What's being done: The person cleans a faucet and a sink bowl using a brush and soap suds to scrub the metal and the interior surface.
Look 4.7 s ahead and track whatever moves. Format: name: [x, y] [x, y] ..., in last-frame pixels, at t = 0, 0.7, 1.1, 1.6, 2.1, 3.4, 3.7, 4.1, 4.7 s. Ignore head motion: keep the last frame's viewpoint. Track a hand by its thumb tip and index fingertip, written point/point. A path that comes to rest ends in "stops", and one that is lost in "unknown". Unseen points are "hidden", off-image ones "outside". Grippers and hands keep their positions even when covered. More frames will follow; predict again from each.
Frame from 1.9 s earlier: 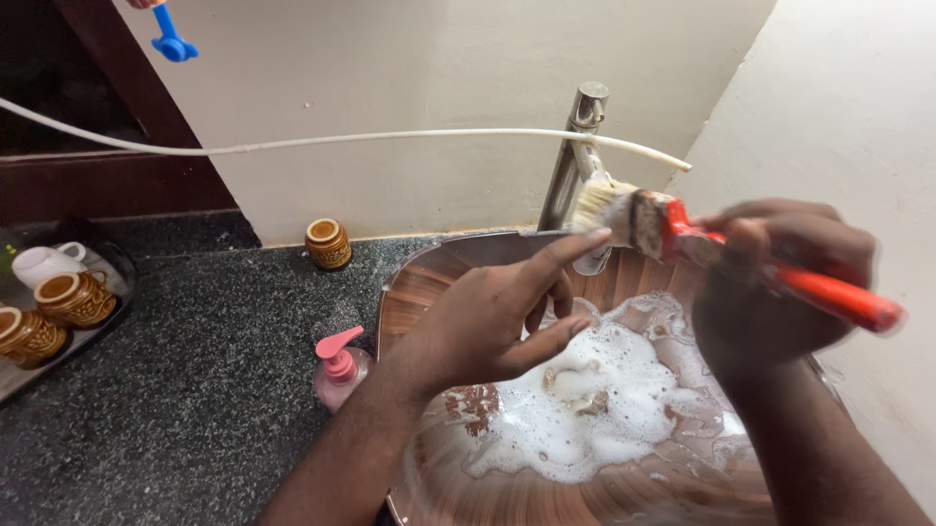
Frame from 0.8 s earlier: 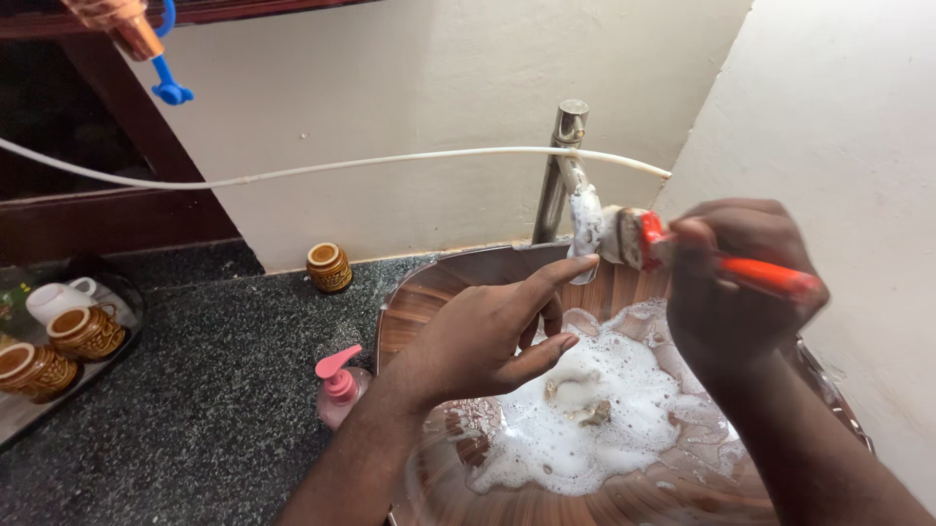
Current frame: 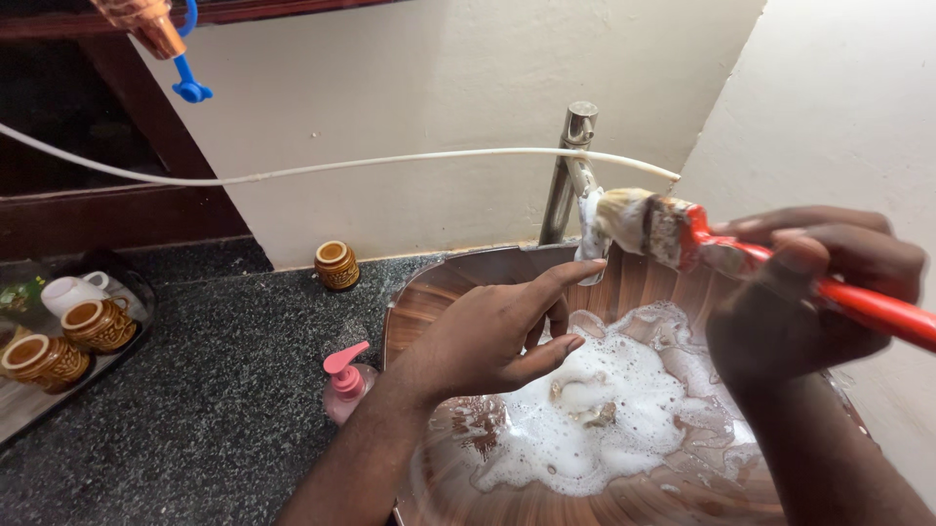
red-handled paintbrush: [705, 241] [710, 232] [661, 238] [703, 245] [670, 262] [669, 248] [665, 250] [687, 241] [631, 237]
left hand: [574, 349]/[595, 258] [571, 346]/[588, 247] [571, 347]/[586, 241] [572, 351]/[590, 248] [575, 347]/[576, 234] [559, 320]/[565, 244] [561, 319]/[569, 250] [546, 315]/[559, 251] [525, 279]/[525, 236]
right hand: [806, 265]/[809, 239] [711, 209]/[721, 228] [678, 214]/[688, 247] [722, 230]/[724, 258] [683, 235]/[691, 256] [688, 243]/[712, 250] [681, 245]/[707, 258] [705, 254]/[719, 259] [630, 245]/[670, 220]

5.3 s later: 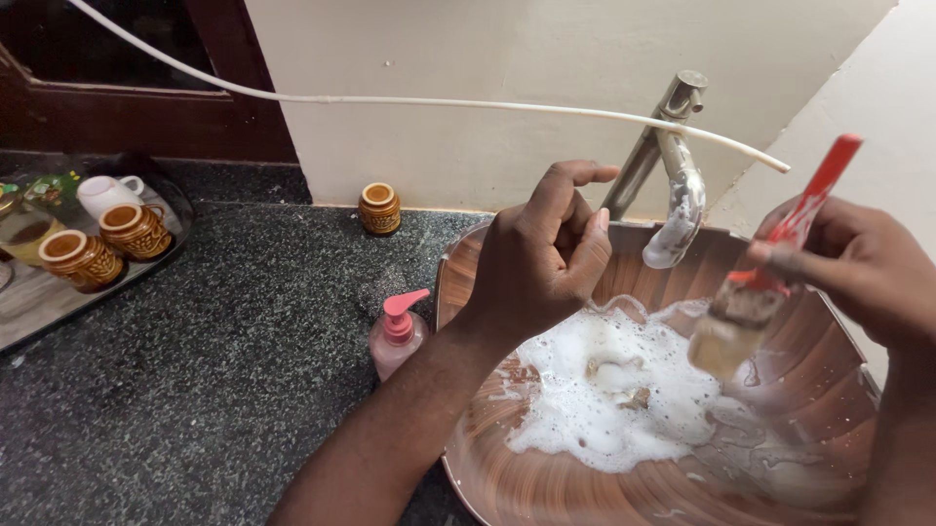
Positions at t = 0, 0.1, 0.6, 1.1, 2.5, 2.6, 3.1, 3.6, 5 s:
red-handled paintbrush: [766, 272] [763, 252] [720, 215] [714, 217] [714, 235] [713, 238] [791, 238] [876, 227] [784, 213]
left hand: [600, 221]/[606, 175] [600, 220]/[608, 174] [598, 218]/[604, 177] [596, 220]/[608, 181] [597, 224]/[610, 186] [597, 223]/[611, 184] [599, 222]/[608, 189] stops
right hand: [761, 257]/[766, 248] [775, 221]/[775, 218] [757, 210]/[743, 217] [733, 205]/[722, 211] [748, 216]/[723, 212] [752, 214]/[730, 211] [831, 206]/[809, 195] [916, 191]/[899, 201] [829, 168]/[841, 191]

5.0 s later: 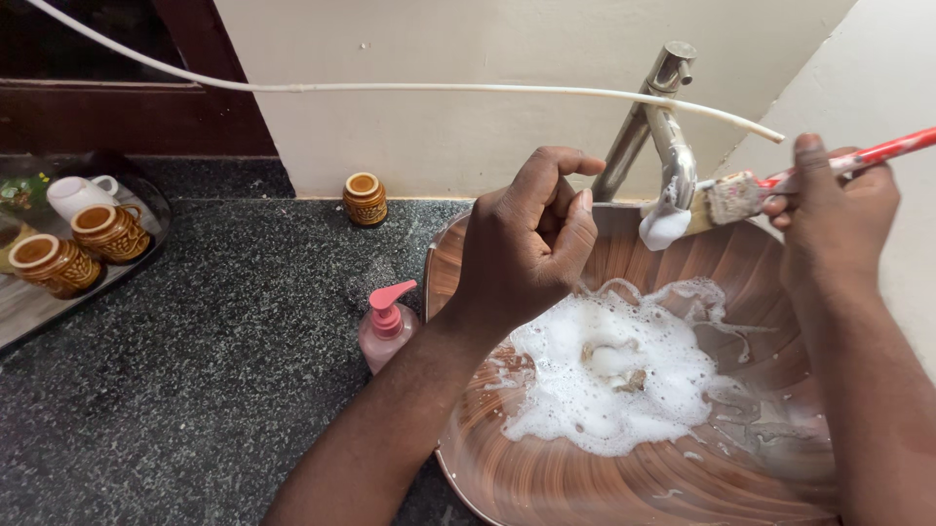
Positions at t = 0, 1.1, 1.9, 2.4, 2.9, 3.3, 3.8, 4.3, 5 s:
red-handled paintbrush: [766, 187] [839, 191] [759, 193] [825, 181] [854, 148] [769, 154] [770, 175] [800, 181] [786, 144]
right hand: [810, 140]/[822, 162] [923, 138]/[852, 158] [815, 150]/[779, 186] [924, 146]/[874, 175] [920, 139]/[888, 165] [834, 139]/[785, 157] [810, 160]/[798, 173] [856, 163]/[842, 171] [846, 160]/[843, 158]

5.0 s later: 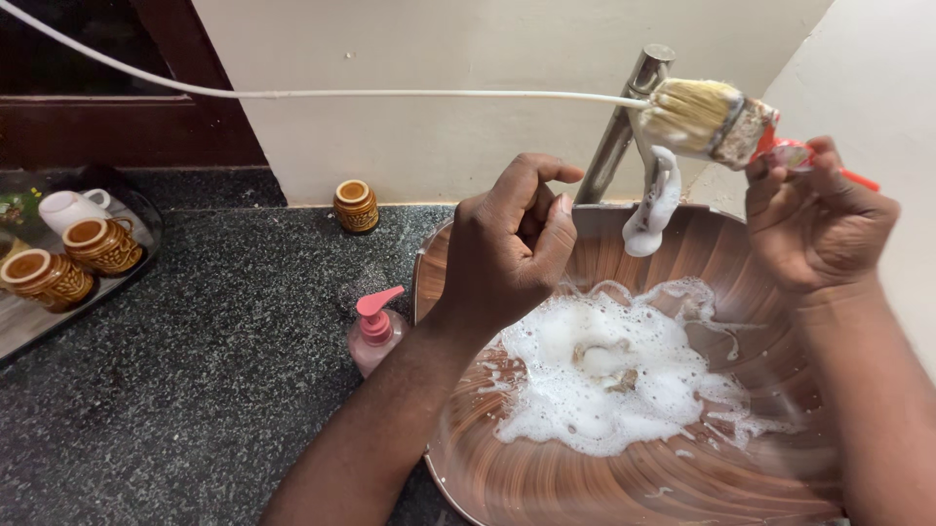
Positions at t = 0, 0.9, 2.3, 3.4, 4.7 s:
red-handled paintbrush: [768, 143] [746, 186] [774, 134] [809, 180] [704, 238]
thin white water tube: [366, 94] [366, 94] [345, 116] [358, 139] [327, 166]
right hand: [827, 157]/[824, 155] [794, 189]/[794, 187] [846, 151]/[851, 158] [902, 178]/[880, 195] [768, 200]/[756, 205]

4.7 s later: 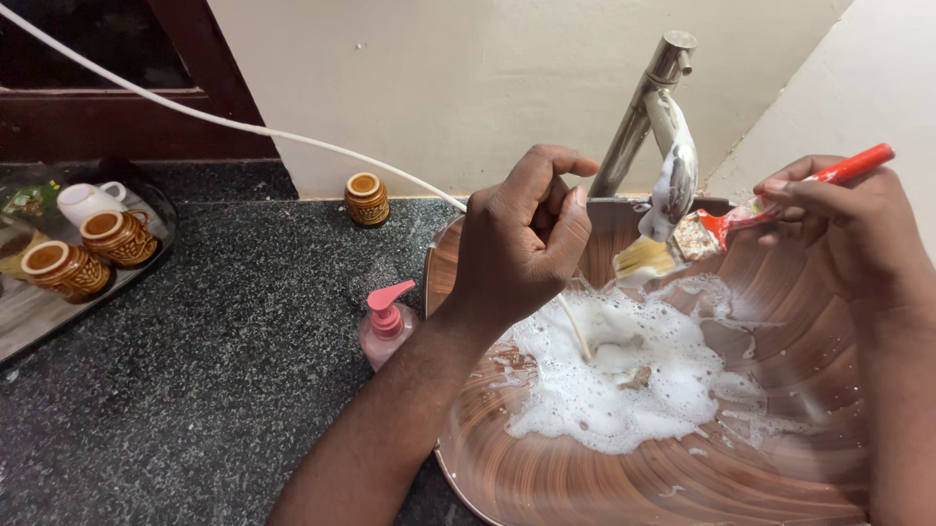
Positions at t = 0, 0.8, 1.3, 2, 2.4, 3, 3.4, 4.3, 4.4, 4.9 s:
red-handled paintbrush: [721, 228] [705, 242] [651, 256] [616, 308] [699, 290] [678, 283] [666, 266] [693, 289] [701, 281] [651, 253]
thin white water tube: [322, 145] [322, 145] [322, 145] [322, 145] [374, 178] [390, 184] [415, 180] [397, 179] [377, 184] [414, 185]
left hand: [572, 196]/[589, 174] [576, 199]/[590, 177] [579, 199]/[589, 185] [574, 270]/[557, 261] [529, 302]/[523, 300] [531, 299]/[542, 288] [529, 304]/[550, 250] [530, 297]/[548, 255] [532, 296]/[548, 255] [540, 303]/[556, 251]
right hand: [789, 188]/[776, 194] [722, 222]/[723, 220] [682, 255]/[679, 246] [651, 278]/[646, 278] [730, 240]/[723, 246] [702, 239]/[700, 244] [715, 219]/[702, 221] [734, 227]/[723, 235] [738, 222]/[733, 234] [703, 219]/[693, 224]

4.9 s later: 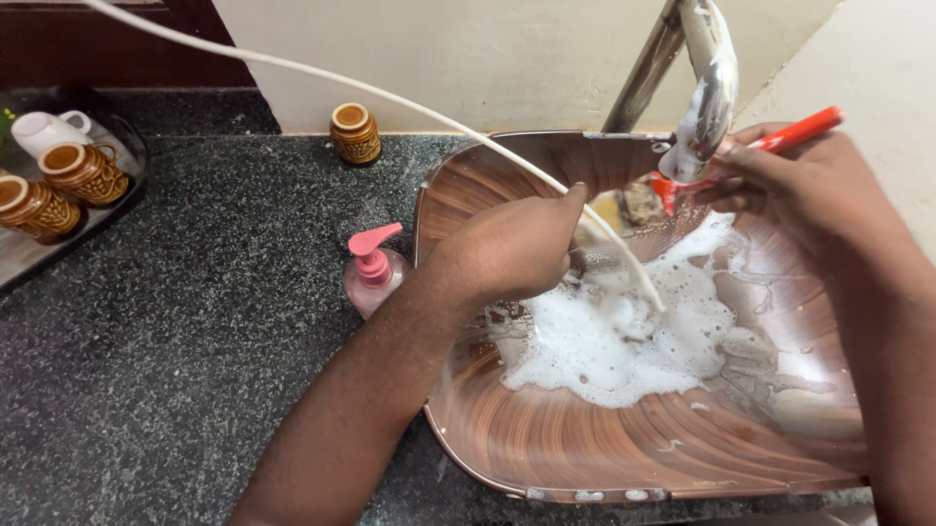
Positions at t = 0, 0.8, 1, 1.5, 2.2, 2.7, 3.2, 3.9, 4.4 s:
red-handled paintbrush: [668, 191] [698, 220] [711, 212] [777, 182] [712, 213] [731, 202] [758, 185] [763, 189] [773, 181]
thin white water tube: [402, 102] [418, 104] [405, 108] [426, 113] [422, 103] [424, 104] [436, 98] stops
left hand: [544, 244]/[563, 189] [538, 232]/[559, 170] [536, 234]/[554, 174] [539, 229]/[552, 173] [550, 234]/[563, 164] [558, 231]/[567, 161] [568, 227]/[568, 146] [572, 221]/[559, 132] [566, 222]/[556, 139]
right hand: [731, 151]/[718, 157] [746, 156]/[739, 176] [770, 146]/[759, 167] [848, 105]/[835, 136] [769, 146]/[751, 167] [798, 131]/[783, 153] [832, 122]/[825, 147] [832, 127]/[830, 151] [845, 118]/[840, 136]

